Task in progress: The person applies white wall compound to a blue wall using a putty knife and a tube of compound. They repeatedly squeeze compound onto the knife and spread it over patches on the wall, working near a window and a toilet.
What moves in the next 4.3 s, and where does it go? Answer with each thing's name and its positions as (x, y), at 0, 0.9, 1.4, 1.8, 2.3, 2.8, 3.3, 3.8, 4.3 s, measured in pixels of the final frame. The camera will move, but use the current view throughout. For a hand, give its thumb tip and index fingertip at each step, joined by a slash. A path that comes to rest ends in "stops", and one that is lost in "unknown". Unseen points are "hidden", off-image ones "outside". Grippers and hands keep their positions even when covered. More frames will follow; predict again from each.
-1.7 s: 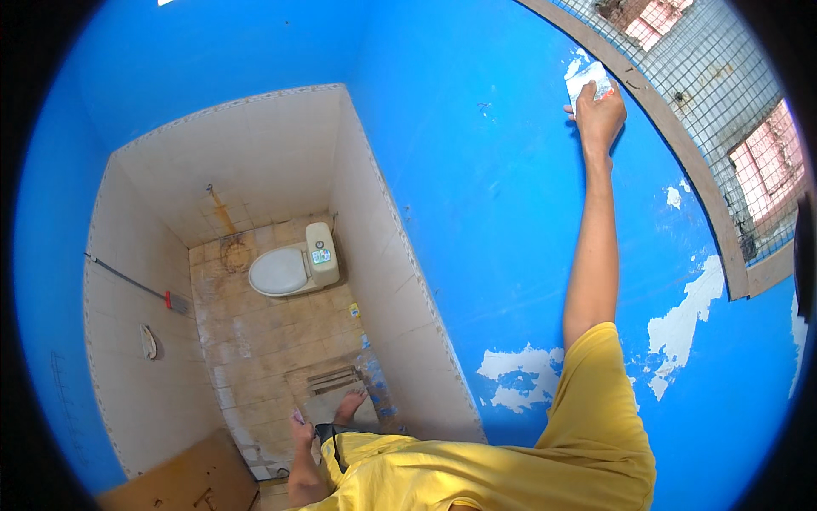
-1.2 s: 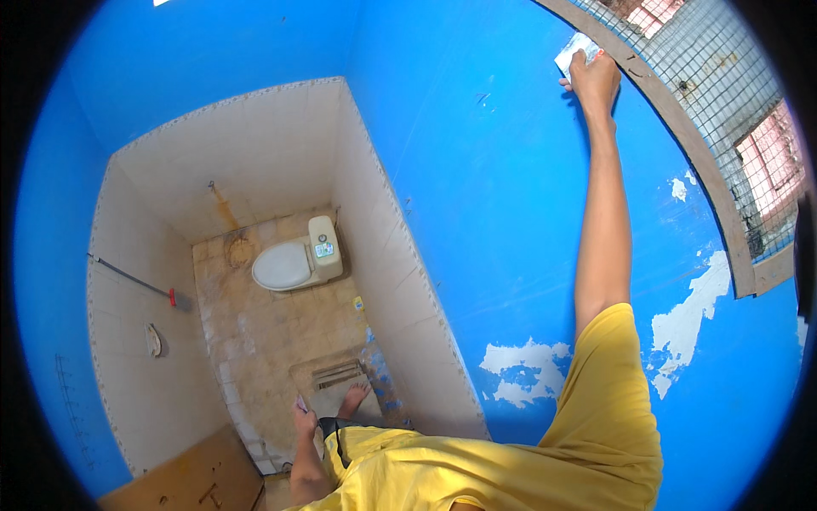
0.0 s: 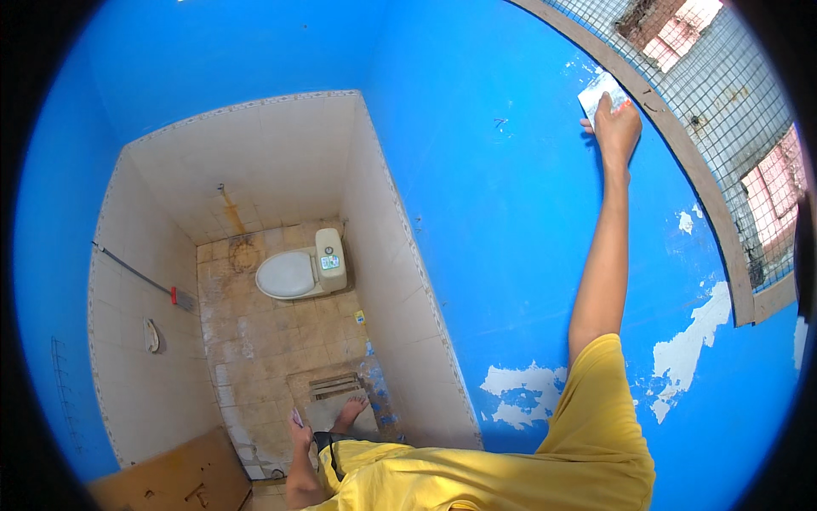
wide putty knife with orange grip: (601, 97) (591, 89) (586, 80) (586, 78) (578, 72) (568, 62) (568, 62) (576, 65) (566, 57)
right hand: (601, 92)/(596, 99) (589, 84)/(586, 89) (585, 75)/(583, 87) (587, 73)/(584, 79) (578, 64)/(576, 76) (564, 55)/(563, 64) (571, 56)/(570, 66) (575, 62)/(574, 68) (566, 50)/(566, 59)

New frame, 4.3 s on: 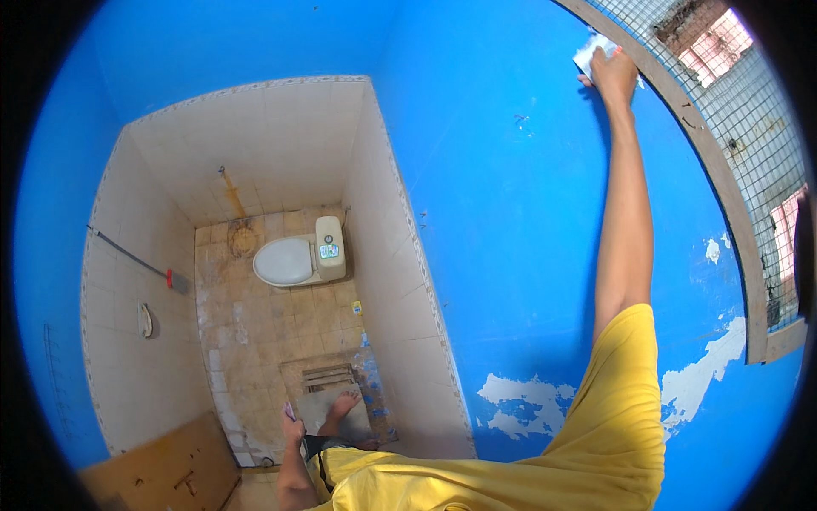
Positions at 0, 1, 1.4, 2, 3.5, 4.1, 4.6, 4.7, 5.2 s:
wide putty knife with orange grip: (596, 56) (593, 54) (589, 54) (593, 56) (482, 438) (486, 453) stops
small narrow smeared scraper: (290, 411) (294, 410) (296, 412) (295, 408) (498, 418) (505, 439) stops
left hand: (297, 421)/(286, 406) (300, 419)/(288, 402) (301, 421)/(289, 403) (302, 419)/(290, 404) (556, 127)/(548, 100) (535, 20)/(512, 7) (567, 18)/(557, 16) (563, 16)/(555, 16) (460, 46)/(448, 48)
right hand: (597, 49)/(596, 59) (593, 49)/(592, 61) (591, 50)/(588, 60) (594, 51)/(590, 66) (489, 439)/(485, 436) (493, 454)/(490, 464) (488, 453)/(488, 466) (489, 453)/(488, 468) (487, 452)/(483, 462)

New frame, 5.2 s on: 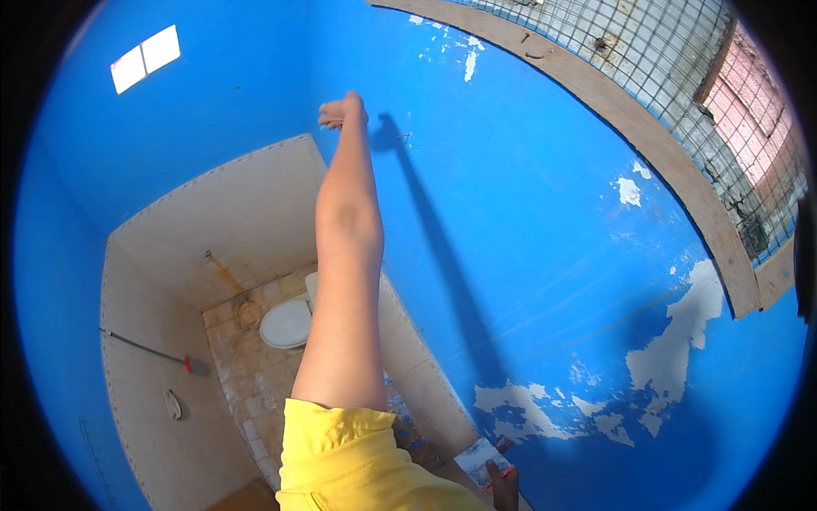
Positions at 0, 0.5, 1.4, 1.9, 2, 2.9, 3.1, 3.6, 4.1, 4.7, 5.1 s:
wide putty knife with orange grip: (483, 462) (479, 461) (481, 457) (469, 453) (470, 453) (454, 413) (421, 411) (387, 468) (438, 443) (484, 186) (457, 55)
small narrow smeared scraper: (503, 446) (498, 444) (500, 438) (490, 439) (490, 441) (473, 388) (429, 380) (380, 441) (278, 463) (326, 464) (310, 470)
left hand: (346, 87)/(338, 93) (416, 32)/(416, 24) (415, 17)/(403, 19) (406, 19)/(401, 21) (404, 19)/(399, 23) (423, 336)/(436, 345) (398, 377)/(417, 387) (370, 441)/(387, 435) (265, 459)/(272, 458) (313, 454)/(319, 455) (295, 459)/(303, 458)
right hand: (488, 463)/(488, 473) (483, 460)/(487, 471) (482, 457)/(489, 465) (478, 445)/(483, 451) (480, 443)/(484, 448) (459, 416)/(460, 411) (425, 410)/(426, 407) (387, 465)/(388, 464) (446, 448)/(442, 450) (484, 203)/(491, 192) (455, 60)/(462, 62)

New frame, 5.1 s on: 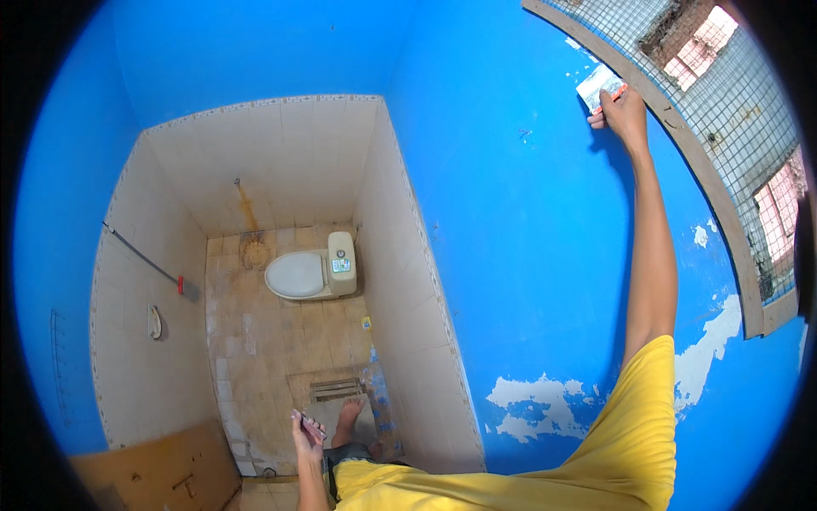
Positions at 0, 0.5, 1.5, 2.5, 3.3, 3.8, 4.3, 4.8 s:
wide putty knife with orange grip: (600, 89) (580, 65) (580, 66) (568, 55) (579, 66) (568, 55) stops
right hand: (599, 93)/(600, 95) (580, 70)/(581, 73) (582, 67)/(580, 72) (571, 59)/(570, 65) (577, 67)/(575, 73) (568, 59)/(568, 68) (563, 54)/(564, 65) (562, 59)/(561, 67)

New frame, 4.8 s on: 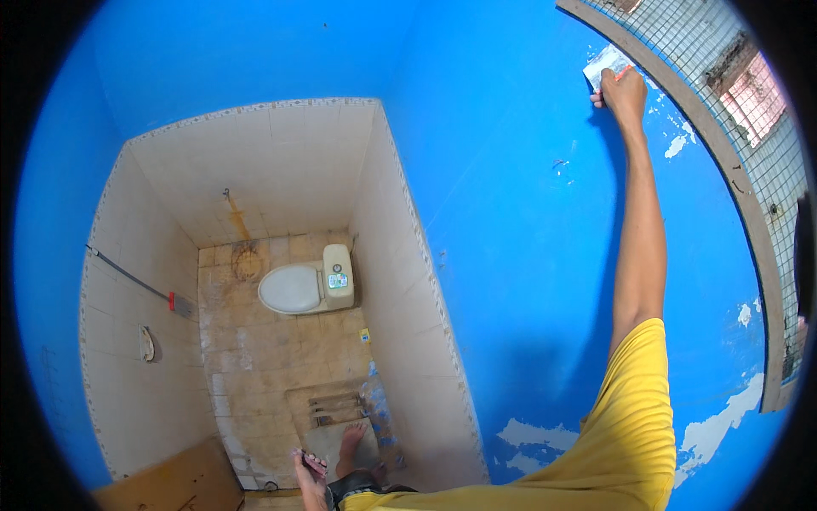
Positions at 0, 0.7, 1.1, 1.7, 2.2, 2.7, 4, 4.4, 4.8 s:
wide putty knife with orange grip: (608, 69) (602, 60) (591, 51) (595, 71) (590, 73) (594, 81) (620, 42) (624, 48) (617, 61)
right hand: (606, 76)/(603, 84) (601, 63)/(600, 72) (593, 53)/(591, 61) (593, 72)/(593, 83) (589, 71)/(587, 86) (592, 81)/(592, 88) (626, 33)/(634, 17) (624, 34)/(621, 16) (629, 45)/(619, 19)

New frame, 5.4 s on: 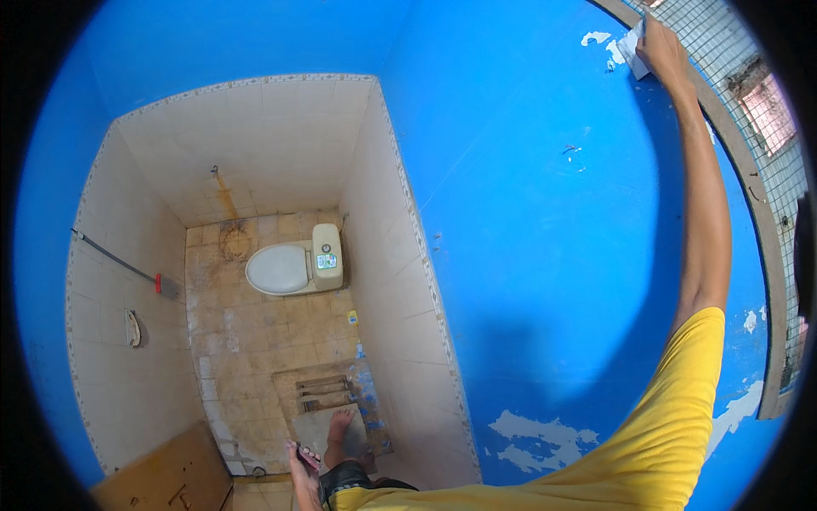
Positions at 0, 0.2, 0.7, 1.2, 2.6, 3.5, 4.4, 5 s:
wide putty knife with orange grip: (634, 49) (622, 53) (627, 44) (630, 39) (622, 39) (606, 45) (607, 44) (583, 56)
right hand: (638, 40)/(638, 25) (634, 40)/(634, 25) (633, 32)/(634, 17) (636, 30)/(639, 14) (627, 27)/(630, 11) (612, 28)/(611, 11) (610, 31)/(612, 10) (590, 36)/(589, 19)

